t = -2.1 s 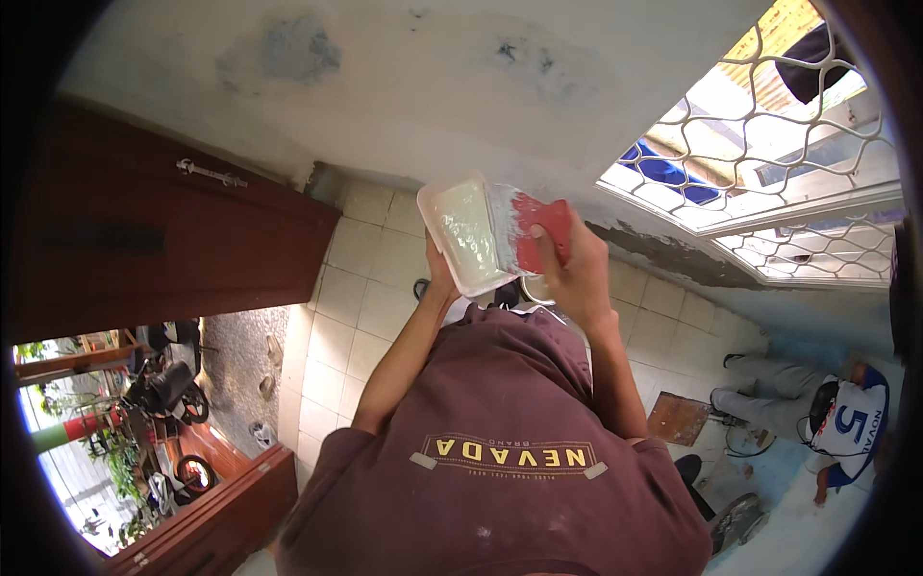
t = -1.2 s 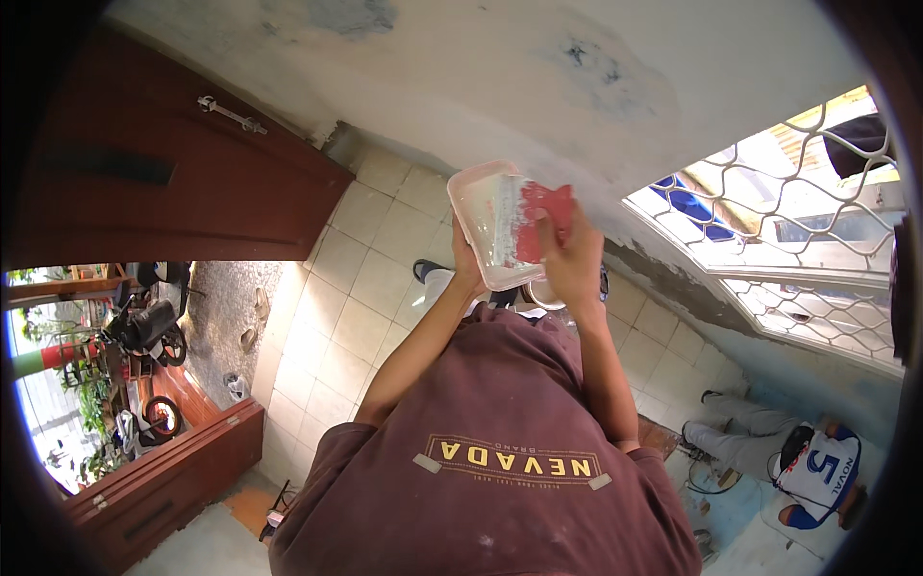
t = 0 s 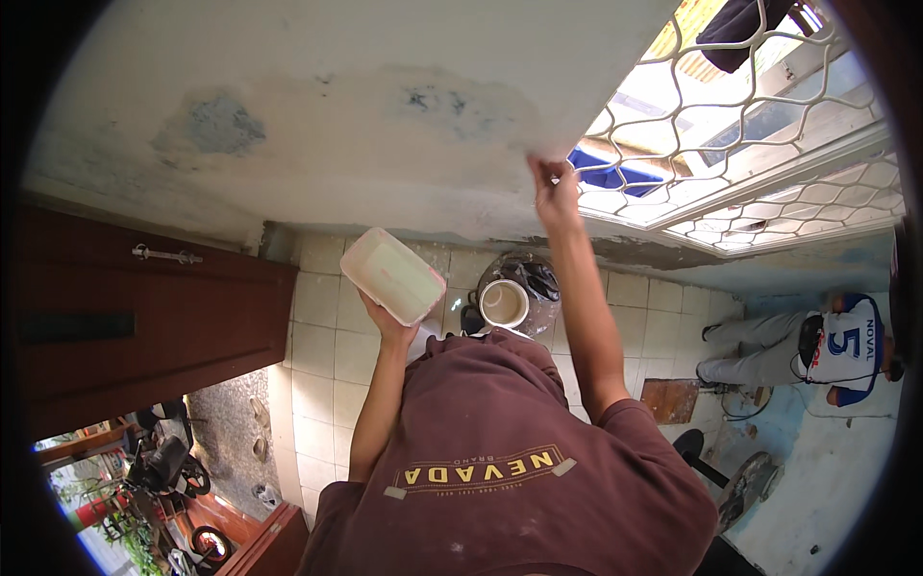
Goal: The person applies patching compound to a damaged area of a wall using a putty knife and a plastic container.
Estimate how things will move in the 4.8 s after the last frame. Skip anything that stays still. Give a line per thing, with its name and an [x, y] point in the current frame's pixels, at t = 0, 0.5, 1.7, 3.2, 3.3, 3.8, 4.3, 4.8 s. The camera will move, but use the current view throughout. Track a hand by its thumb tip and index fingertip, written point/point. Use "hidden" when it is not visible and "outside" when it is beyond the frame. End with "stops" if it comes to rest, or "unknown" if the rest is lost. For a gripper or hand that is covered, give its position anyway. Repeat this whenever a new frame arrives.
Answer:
red putty knife: [539, 164] [509, 199] [561, 168] [615, 163] [585, 184] [538, 153] [467, 209] [544, 106]
left hand: [360, 281]/[384, 259] [364, 276]/[394, 254] [378, 266]/[407, 248] [363, 276]/[404, 262] [361, 279]/[399, 265] [354, 277]/[384, 257] [359, 275]/[386, 255] [369, 261]/[400, 243]
right hand: [560, 160]/[548, 157] [519, 191]/[514, 190] [579, 166]/[565, 155] [625, 177]/[612, 164] [599, 189]/[591, 181] [552, 155]/[537, 142] [485, 201]/[472, 205] [570, 120]/[557, 116]

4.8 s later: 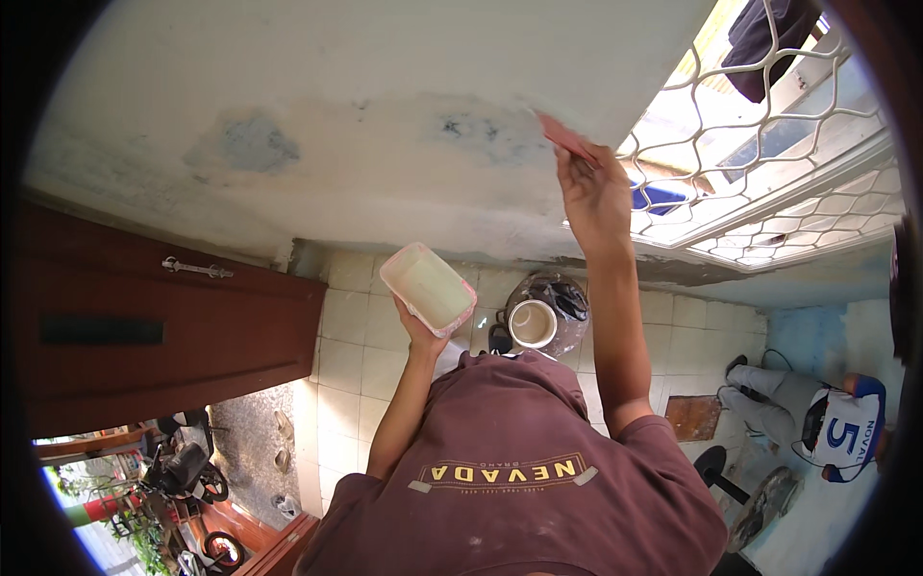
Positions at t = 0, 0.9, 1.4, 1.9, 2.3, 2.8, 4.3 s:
pink plastic container: [428, 288] [420, 295] [404, 313] [428, 296] [423, 305] [428, 300] [420, 300]
red putty knife: [562, 135] [593, 141] [494, 238] [653, 160] [540, 258] [587, 168] [555, 184]
left hand: [397, 287]/[427, 269] [382, 296]/[417, 274] [376, 316]/[407, 299] [395, 295]/[428, 277] [393, 304]/[424, 289] [399, 298]/[425, 281] [388, 296]/[417, 279]
right hand: [588, 149]/[576, 145] [618, 156]/[612, 151] [506, 236]/[503, 235] [669, 186]/[661, 176] [550, 256]/[543, 258] [618, 182]/[602, 169] [571, 182]/[560, 181]

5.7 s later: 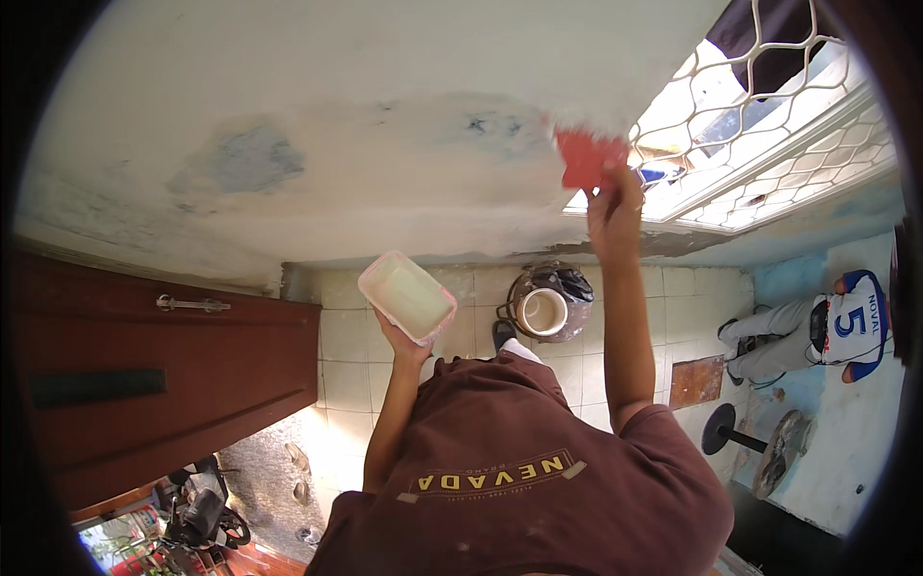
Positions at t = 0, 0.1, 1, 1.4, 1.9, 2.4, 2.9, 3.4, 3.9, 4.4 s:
pink plastic container: [407, 297] [391, 303] [368, 300] [358, 310] [368, 337] [429, 285] [410, 331] [406, 316] [375, 309] [323, 342]
red putty knife: [587, 153] [543, 198] [575, 107] [515, 207] [532, 228] [613, 110] [509, 245] [522, 179] [509, 179] [478, 222]
left hand: [376, 300]/[404, 281] [362, 305]/[390, 287] [340, 299]/[364, 282] [332, 312]/[358, 293] [348, 341]/[373, 324] [403, 282]/[429, 266] [383, 335]/[406, 315] [381, 318]/[410, 301] [346, 311]/[374, 293] [303, 346]/[328, 330]
right hand: [616, 168]/[607, 161] [567, 198]/[559, 196] [590, 104]/[586, 109] [533, 208]/[531, 201] [543, 227]/[539, 228] [641, 117]/[631, 119] [519, 241]/[516, 243] [535, 175]/[529, 177] [540, 186]/[535, 183] [492, 219]/[484, 221]

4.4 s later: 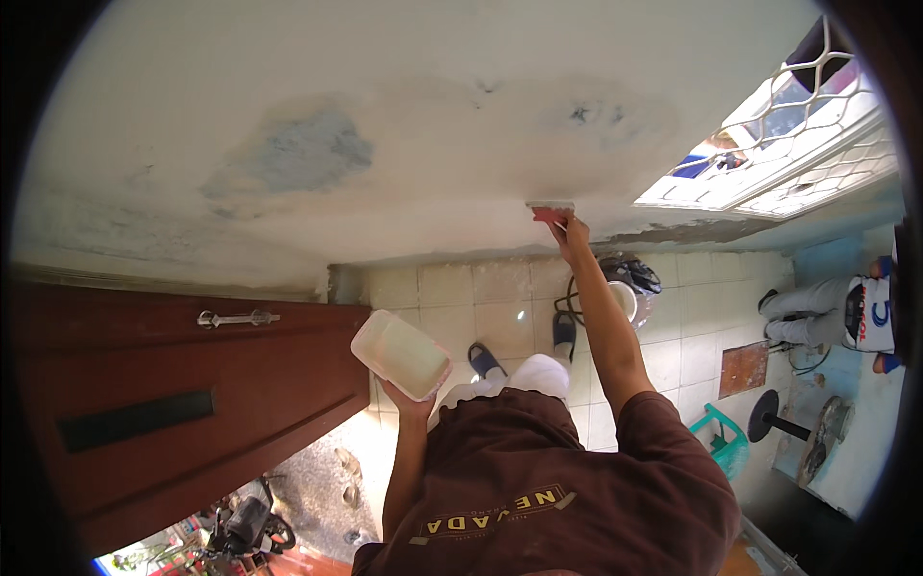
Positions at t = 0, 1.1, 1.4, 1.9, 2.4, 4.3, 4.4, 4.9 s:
pink plastic container: [401, 354] [399, 327] [426, 319] [427, 318] [429, 324] [411, 332] [410, 333] [409, 321]
red putty knife: [551, 213] [428, 330] [417, 315] [398, 311] [413, 304] [393, 320] [392, 323] [387, 334]
left hand: [378, 361]/[405, 340] [359, 324]/[397, 291] [384, 314]/[422, 283] [386, 313]/[421, 284] [389, 317]/[423, 286] [374, 328]/[406, 295] stops
right hand: [565, 209]/[557, 211] [437, 323]/[448, 319] [424, 324]/[429, 314] [404, 318]/[412, 310] [420, 311]/[429, 309] [393, 322]/[402, 318] [390, 320]/[400, 315] [392, 331]/[402, 325]

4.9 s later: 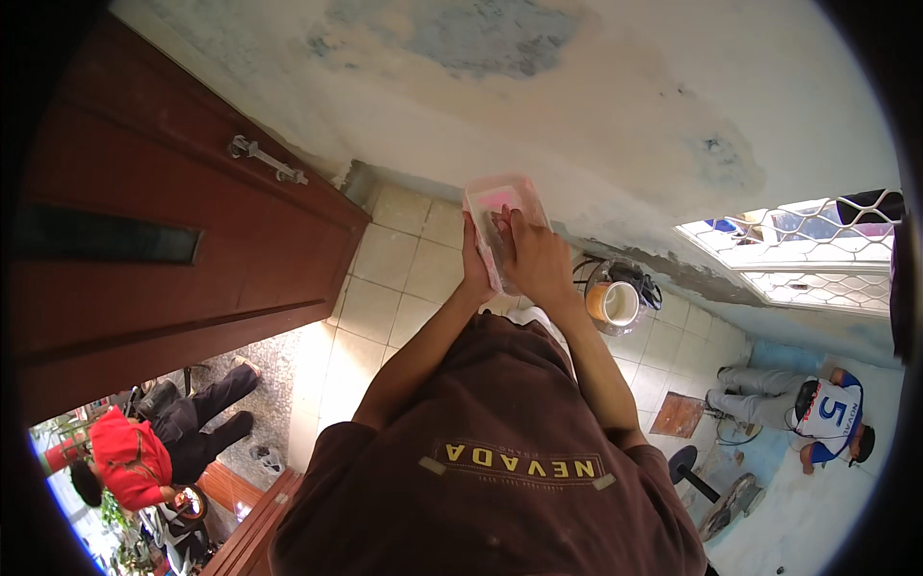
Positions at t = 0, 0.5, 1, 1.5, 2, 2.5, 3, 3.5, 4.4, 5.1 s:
pink plastic container: [500, 228] [489, 232] [482, 226] [488, 218] [510, 232] [488, 197] [448, 194] [437, 192] [474, 187] [501, 213]
red putty knife: [503, 225] [535, 238] [569, 232] [608, 214] [661, 153] [745, 43] [707, 121] [728, 117] [750, 63] [794, 69]
left hand: [463, 214]/[509, 201] [450, 212]/[498, 198] [441, 214]/[485, 201] [450, 210]/[488, 196] [474, 220]/[510, 208] [451, 176]/[492, 173] [412, 171]/[456, 170] [405, 167]/[449, 169] [436, 166]/[477, 163] [467, 200]/[503, 188]
right hand: [515, 223]/[521, 222] [563, 220]/[548, 224] [589, 237]/[582, 232] [623, 225]/[618, 218] [688, 163]/[668, 156] [779, 67]/[748, 41] [729, 124]/[711, 113] [746, 122]/[731, 113] [785, 94]/[760, 70] [812, 106]/[794, 75]

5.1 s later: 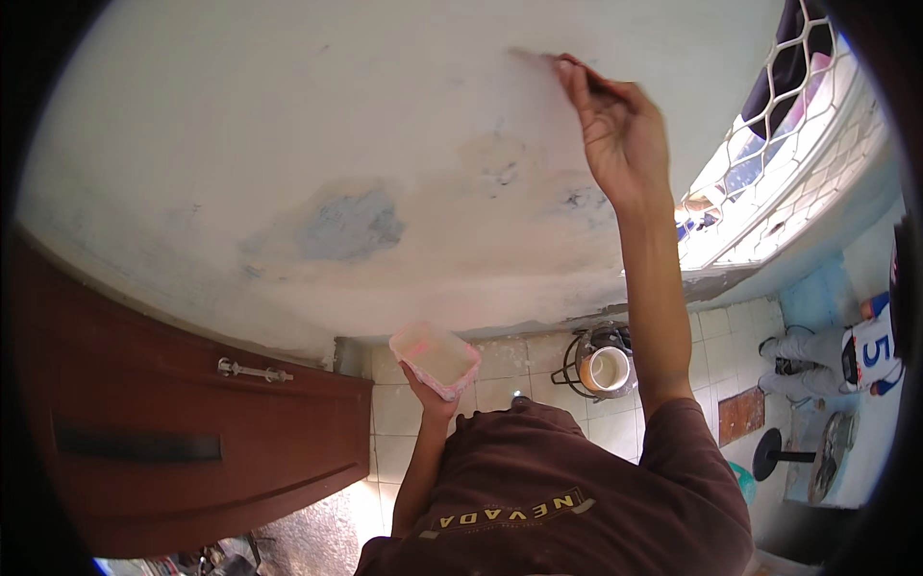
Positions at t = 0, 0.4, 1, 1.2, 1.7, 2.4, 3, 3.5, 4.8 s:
pink plastic container: [434, 360] [457, 365] [471, 367] [472, 371] [453, 372] [421, 359] [411, 344] [418, 341] [409, 357]
red putty knife: [567, 68] [556, 181] [537, 191] [571, 62] [513, 130] [500, 84] [545, 131] [503, 223] [480, 249]
left hand: [400, 362]/[429, 338] [423, 374]/[448, 346] [437, 374]/[463, 347] [437, 378]/[463, 351] [420, 380]/[445, 350] [383, 358]/[414, 334] [374, 339]/[405, 320] [383, 334]/[415, 318] [371, 355]/[399, 335]
right hand: [610, 88]/[571, 74] [574, 176]/[545, 171] [560, 178]/[535, 178] [609, 80]/[566, 68] [542, 129]/[514, 124] [552, 82]/[514, 85] [578, 123]/[545, 123] [529, 206]/[513, 207] [507, 231]/[482, 234]

